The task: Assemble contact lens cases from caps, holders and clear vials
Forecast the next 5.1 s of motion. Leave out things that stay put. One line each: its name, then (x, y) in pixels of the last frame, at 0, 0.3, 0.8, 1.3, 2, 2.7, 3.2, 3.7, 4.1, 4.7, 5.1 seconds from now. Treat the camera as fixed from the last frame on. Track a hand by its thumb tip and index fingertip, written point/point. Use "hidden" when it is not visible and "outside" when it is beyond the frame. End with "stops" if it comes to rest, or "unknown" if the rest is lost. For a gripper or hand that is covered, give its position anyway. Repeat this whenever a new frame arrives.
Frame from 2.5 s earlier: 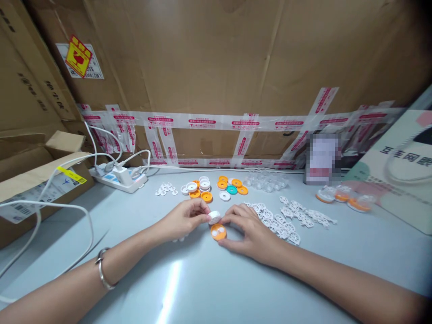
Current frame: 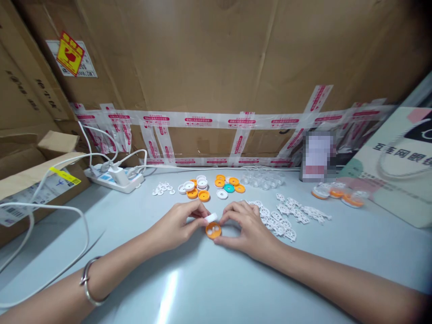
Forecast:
white round cap: (211, 218) (211, 217) (212, 219) (216, 227) (217, 227) (217, 229) (220, 229) (218, 223) (219, 216) stops
orange cap with white inserts: (213, 230) (213, 231) (214, 231) hidden hidden hidden hidden (219, 230) (222, 222) stops
left hand: (208, 221)/(210, 223) (206, 220)/(208, 222) (208, 221)/(209, 223) (211, 232)/(216, 234) (213, 231)/(218, 236) (212, 233)/(217, 240) (214, 242)/(226, 235) (214, 235)/(223, 228) (216, 228)/(226, 222) (213, 228)/(227, 216) (214, 225)/(225, 218)
right hand: (215, 241)/(221, 227) (216, 242)/(212, 222) (215, 240)/(212, 227) (215, 240)/(213, 227) (218, 240)/(215, 225) (217, 240)/(214, 228) (216, 246)/(215, 226) (217, 240)/(216, 223) (222, 225)/(221, 219) (228, 216)/(219, 215) (228, 215)/(221, 213)

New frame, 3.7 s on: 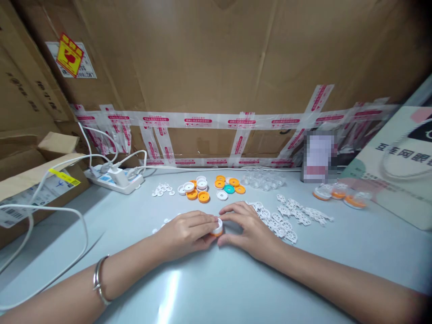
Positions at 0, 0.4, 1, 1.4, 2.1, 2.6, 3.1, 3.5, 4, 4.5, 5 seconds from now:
white round cap: (217, 225) (218, 218) (220, 218) (219, 218) (217, 225) (216, 228) (215, 222) (216, 222) (215, 227) (221, 251) (220, 246)
orange cap with white inserts: (219, 232) (221, 223) (223, 224) (222, 222) (221, 218) (221, 222) (221, 225) (222, 224) (221, 231) (219, 241) (218, 238)
left hand: (213, 237)/(223, 230) (216, 230)/(225, 223) (213, 230)/(226, 218) (214, 226)/(224, 220) (213, 233)/(221, 215) (213, 235)/(223, 221) (214, 232)/(220, 213) (213, 230)/(222, 212) (216, 234)/(226, 219) (218, 278)/(224, 230) (218, 265)/(222, 235)
right hand: (216, 242)/(215, 224) (221, 226)/(220, 220) (227, 217)/(219, 216) (227, 217)/(220, 215) (224, 220)/(216, 222) (224, 221)/(213, 222) (224, 218)/(214, 221) (225, 217)/(217, 220) (221, 222)/(217, 227) (223, 259)/(221, 241) (224, 252)/(217, 240)

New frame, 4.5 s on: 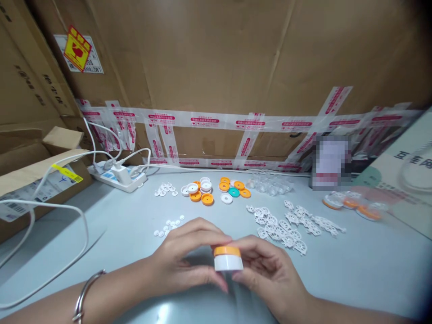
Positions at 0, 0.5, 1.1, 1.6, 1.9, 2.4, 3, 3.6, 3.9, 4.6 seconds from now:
white round cap: (228, 263) (228, 258) (222, 238) (220, 232) (220, 229) (220, 224) stops
orange cap with white inserts: (227, 252) (226, 248) (227, 230) (228, 232) (228, 233) (227, 231) stops
left hand: (224, 292)/(233, 241) (225, 278)/(230, 245) (220, 247)/(226, 228) (216, 243)/(223, 221) (217, 240)/(223, 220) (221, 232)/(225, 218) (221, 229)/(226, 220) (224, 226)/(228, 221) (224, 225)/(226, 222) (225, 224)/(221, 229)
right hand: (231, 272)/(228, 252) (232, 265)/(224, 251) (228, 235)/(220, 231) (229, 227)/(220, 228) (230, 225)/(221, 226) stops

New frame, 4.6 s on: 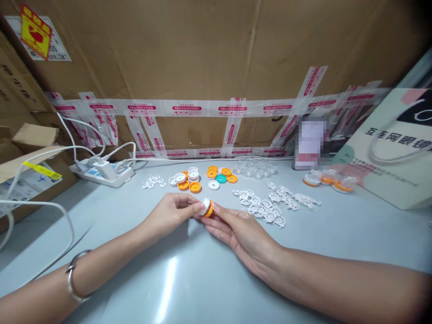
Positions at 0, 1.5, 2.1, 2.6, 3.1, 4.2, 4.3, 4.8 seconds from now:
white round cap: (205, 206) (186, 208) stops
orange cap with white inserts: (209, 210) (214, 206) (206, 219) (208, 237) stops
left hand: (207, 206)/(205, 211) (188, 213)/(191, 206) (208, 227)/(213, 212) (206, 243)/(217, 235) (209, 245)/(211, 217) (208, 247)/(207, 221) stops
right hand: (212, 205)/(203, 206) (219, 207)/(212, 205) (214, 219)/(205, 218) (212, 237)/(215, 245) (213, 237)/(206, 232) (213, 237)/(203, 236) stops

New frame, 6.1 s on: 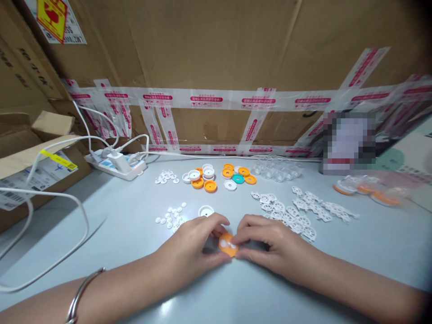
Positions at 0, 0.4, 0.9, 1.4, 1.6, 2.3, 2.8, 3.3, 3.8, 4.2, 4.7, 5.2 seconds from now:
white round cap: (206, 212) (206, 212) (207, 214) (212, 211) (213, 215) (223, 228) (219, 229) (220, 226) (222, 224) (223, 228) (225, 231) (225, 233)
left hand: (231, 258)/(232, 232) (208, 223)/(210, 207) (211, 225)/(214, 211) (215, 209)/(211, 209) (215, 210)/(208, 213) (228, 230)/(218, 233) (226, 229)/(215, 234) (226, 226)/(217, 228) (229, 227)/(221, 224) (230, 233)/(223, 220) (232, 241)/(227, 212) (235, 253)/(228, 239)
right hand: (236, 252)/(230, 249) (238, 254)/(233, 240) (227, 273)/(233, 232) (232, 263)/(232, 237) (234, 258)/(231, 237) (233, 258)/(232, 234) (232, 257)/(238, 232) (233, 251)/(225, 233) (232, 251)/(234, 216) (230, 252)/(231, 212) stops

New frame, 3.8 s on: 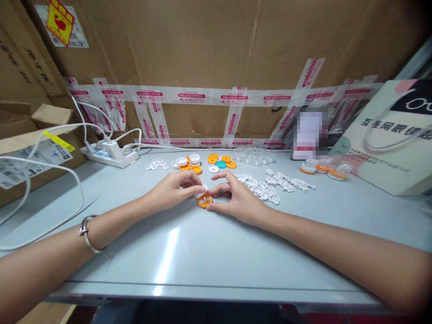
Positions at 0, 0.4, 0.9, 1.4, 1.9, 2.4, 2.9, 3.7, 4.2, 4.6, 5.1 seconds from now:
orange cap with white inserts: (205, 200) (205, 201) (203, 204) (204, 205) (204, 205) (204, 206) (205, 204) (206, 201) (207, 190) (210, 191) (210, 199)
left hand: (206, 189)/(202, 190) (207, 193)/(203, 188) (208, 199)/(207, 181) (210, 208)/(206, 201) (205, 202)/(208, 200) (203, 203)/(209, 199) (203, 203)/(209, 202) (201, 203)/(212, 196) (206, 193)/(216, 188) (204, 193)/(217, 187) (206, 207)/(217, 187)
right hand: (208, 207)/(212, 182) (207, 208)/(210, 180) (206, 207)/(209, 180) (205, 208)/(209, 181) (206, 208)/(211, 182) (209, 207)/(212, 184) (209, 205)/(213, 187) (211, 205)/(207, 191) (215, 192)/(205, 180) (221, 188)/(213, 185) (218, 195)/(207, 186)

